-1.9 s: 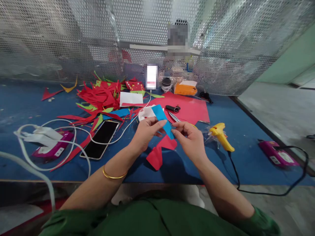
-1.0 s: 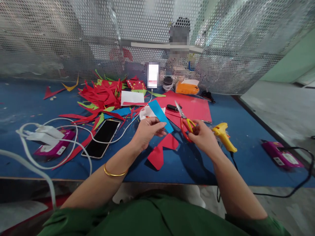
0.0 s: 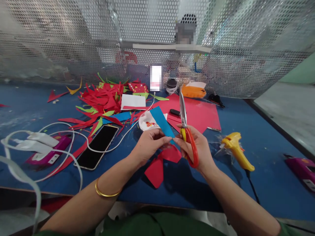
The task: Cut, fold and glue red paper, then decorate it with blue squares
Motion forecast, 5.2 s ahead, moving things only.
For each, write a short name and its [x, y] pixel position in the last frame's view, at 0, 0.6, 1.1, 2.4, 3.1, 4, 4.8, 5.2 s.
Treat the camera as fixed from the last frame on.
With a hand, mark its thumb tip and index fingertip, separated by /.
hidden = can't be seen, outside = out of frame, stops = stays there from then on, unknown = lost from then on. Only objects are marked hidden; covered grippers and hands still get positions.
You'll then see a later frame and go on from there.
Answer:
scissors with red and yellow handles: [186, 129] [182, 141] [173, 145] [173, 147] stops
wide blue paper strip: [162, 123] [137, 111] [130, 117] [138, 117] [137, 118] [137, 117] [138, 118] [140, 118]
left hand: [174, 138]/[169, 140] [154, 121]/[149, 124] [149, 124]/[145, 128] [154, 128]/[150, 129] [153, 129]/[148, 133] [153, 129]/[149, 128] [147, 122]/[141, 129] [150, 124]/[145, 130]
right hand: [172, 138]/[177, 126] [174, 153]/[174, 139] [170, 159]/[168, 139] [169, 159]/[167, 141] [170, 160]/[166, 144] [169, 159]/[165, 147] stops

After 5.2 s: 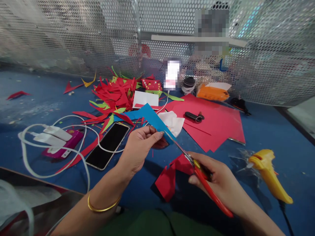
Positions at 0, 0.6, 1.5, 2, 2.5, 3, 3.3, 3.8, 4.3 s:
wide blue paper strip: [157, 123] [159, 123] [158, 124] [158, 124] [157, 124] [163, 129] stops
right hand: [186, 175]/[182, 157] [185, 174]/[182, 164] [185, 177]/[182, 160] [186, 177]/[183, 162] [188, 176]/[184, 161] [187, 175]/[183, 159] [185, 174]/[181, 158] [185, 172]/[181, 158] [185, 176]/[182, 157]

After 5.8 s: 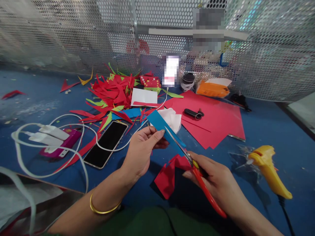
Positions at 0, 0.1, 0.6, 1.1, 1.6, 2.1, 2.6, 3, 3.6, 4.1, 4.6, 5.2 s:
wide blue paper strip: [165, 130] [166, 131] [164, 130] [163, 134] [163, 134] [164, 134] [168, 137] [170, 139] [170, 140] [171, 140] [169, 142] [170, 143]
left hand: [168, 130]/[160, 137] [167, 129]/[160, 136] [162, 125]/[153, 131] [162, 125]/[153, 131] [161, 126]/[154, 131] [161, 126]/[155, 130] [165, 129]/[160, 132] [168, 131]/[162, 135] [168, 132]/[163, 135] [167, 130]/[163, 134] [161, 125]/[158, 130] [162, 125]/[159, 130]
right hand: [184, 171]/[182, 154] [184, 171]/[181, 155] [185, 171]/[183, 156] [184, 174]/[181, 154] [183, 176]/[181, 155] [184, 178]/[181, 156] [184, 174]/[181, 155] [184, 174]/[183, 163] [183, 174]/[183, 162] [184, 173]/[184, 159] [184, 175]/[184, 156] [184, 175]/[183, 152]

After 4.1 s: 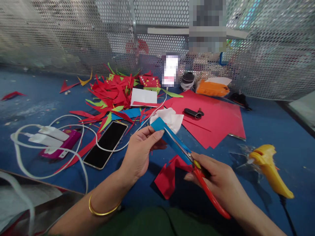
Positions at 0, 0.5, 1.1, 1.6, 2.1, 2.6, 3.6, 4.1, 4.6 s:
wide blue paper strip: [170, 140] [169, 142] [170, 143] [172, 145] [173, 146] [173, 147] [174, 149] [173, 152] [175, 152]
left hand: [166, 130]/[162, 134] [161, 125]/[158, 130] [162, 125]/[158, 130] [165, 127]/[161, 132] [167, 129]/[163, 134] [167, 129]/[163, 134] [164, 128]/[161, 131] [165, 128]/[163, 131] [167, 130]/[164, 133]
right hand: [185, 173]/[184, 159] [184, 175]/[184, 156] [184, 175]/[183, 152] [181, 176]/[186, 151] [183, 174]/[186, 152] [185, 171]/[187, 155] [181, 177]/[186, 153] [188, 171]/[186, 152] [190, 169]/[184, 152]

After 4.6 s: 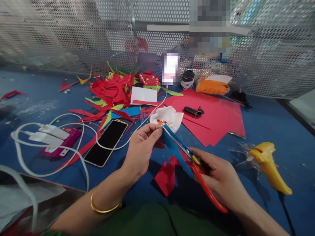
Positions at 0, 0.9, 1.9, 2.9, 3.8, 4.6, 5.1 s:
scissors with red and yellow handles: [193, 160] [192, 159] [213, 143] [208, 145] [203, 156] [224, 142] [224, 140]
wide blue paper strip: [175, 149] [175, 149] [145, 102] [132, 111] stops
narrow blue paper strip: hidden hidden [208, 105] [200, 105] [174, 133] [199, 156] [195, 151]
left hand: [167, 127]/[163, 130] [166, 127]/[163, 130] [128, 102]/[124, 100] [170, 111]/[170, 110] [183, 127]/[184, 134] [198, 161]/[196, 170] [194, 157]/[187, 162]
right hand: [190, 167]/[184, 150] [189, 166]/[182, 151] [205, 141]/[200, 143] [202, 145]/[193, 140] [219, 152]/[200, 173] [206, 148]/[206, 134] [205, 145]/[206, 134]

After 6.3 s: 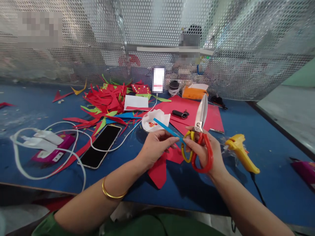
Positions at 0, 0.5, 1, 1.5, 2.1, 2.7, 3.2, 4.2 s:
scissors with red and yellow handles: [198, 132] [198, 132] [197, 132] [195, 133] [195, 134] [188, 137] [184, 140] [184, 139]
narrow blue paper strip: [169, 130] [165, 129] [168, 127] [168, 128] [169, 128] [147, 112] [148, 113] [153, 115]
left hand: [181, 139]/[177, 140] [175, 134]/[172, 138] [181, 139]/[177, 142] [181, 142]/[176, 143] [182, 142]/[176, 143] [164, 122]/[159, 126] [163, 123]/[161, 126] [166, 124]/[160, 126]
right hand: [183, 137]/[187, 129] [184, 138]/[186, 130] [183, 140]/[186, 130] [181, 142]/[184, 131] [181, 143]/[183, 131] [179, 147]/[182, 129] [179, 148]/[179, 132] [181, 146]/[180, 133]

